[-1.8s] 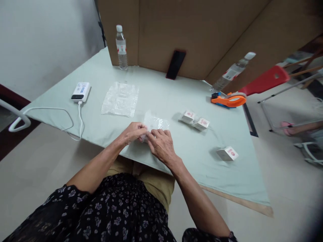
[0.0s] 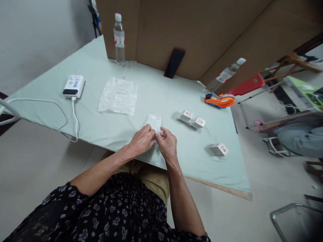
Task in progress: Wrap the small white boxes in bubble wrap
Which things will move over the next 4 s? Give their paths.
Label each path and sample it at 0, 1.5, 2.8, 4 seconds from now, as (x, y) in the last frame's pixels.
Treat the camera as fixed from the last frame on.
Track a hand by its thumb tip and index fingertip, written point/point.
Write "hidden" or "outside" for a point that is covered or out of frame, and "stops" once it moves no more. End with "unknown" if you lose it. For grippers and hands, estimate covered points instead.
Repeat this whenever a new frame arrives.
clear bubble wrap sheet: (154, 126) (155, 128) (151, 138) (150, 138)
left hand: (152, 137)/(153, 138) (153, 139)/(158, 131) (151, 143)/(153, 132) (151, 141)/(153, 127)
right hand: (156, 133)/(158, 127) (156, 123)/(158, 122) (153, 138)/(152, 135) (154, 130)/(153, 131)

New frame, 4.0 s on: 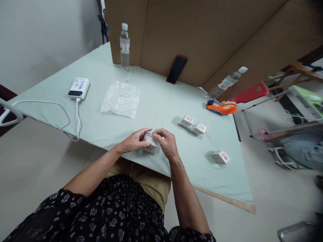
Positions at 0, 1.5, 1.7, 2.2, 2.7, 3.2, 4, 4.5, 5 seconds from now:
small white box with red logo: (149, 142) (151, 143) (152, 142) (192, 145) (200, 141) stops
clear bubble wrap sheet: (149, 141) (150, 141) (151, 141) (190, 144) (198, 141) stops
small white box with red logo: (221, 158) (221, 158) (221, 158) (221, 158) (221, 158) (221, 158) (176, 140) (151, 130) (150, 131)
clear bubble wrap sheet: (121, 99) (121, 99) (121, 99) (121, 99) (121, 99) (126, 102) (149, 130) (148, 125) (148, 123)
left hand: (150, 145)/(153, 130) (148, 140)/(149, 129) (150, 140)/(151, 129) (192, 142)/(187, 129) (195, 137)/(193, 132) (132, 120)/(130, 116) (141, 152)/(144, 146) (138, 148)/(142, 145) (139, 143)/(142, 143)
right hand: (153, 134)/(153, 135) (159, 144)/(160, 136) (163, 151)/(168, 140) (191, 158)/(201, 152) (194, 165)/(201, 158) (210, 168)/(214, 163) unknown

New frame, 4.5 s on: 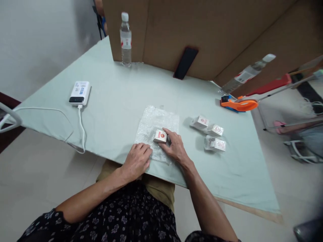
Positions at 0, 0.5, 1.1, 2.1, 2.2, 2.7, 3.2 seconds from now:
clear bubble wrap sheet: (157, 131) (158, 131) (161, 126) (160, 129) (160, 128) (163, 123) (162, 125)
left hand: (148, 158)/(153, 154) (149, 153)/(153, 154) (155, 145)/(156, 145) (151, 149)/(153, 150) (154, 145)/(155, 147) (158, 133)/(157, 134) (157, 135)/(157, 136)
right hand: (160, 142)/(161, 129) (159, 143)/(159, 131) (165, 140)/(163, 128) (159, 140)/(155, 130) (162, 139)/(159, 128) (165, 135)/(166, 137) (166, 136)/(166, 137)

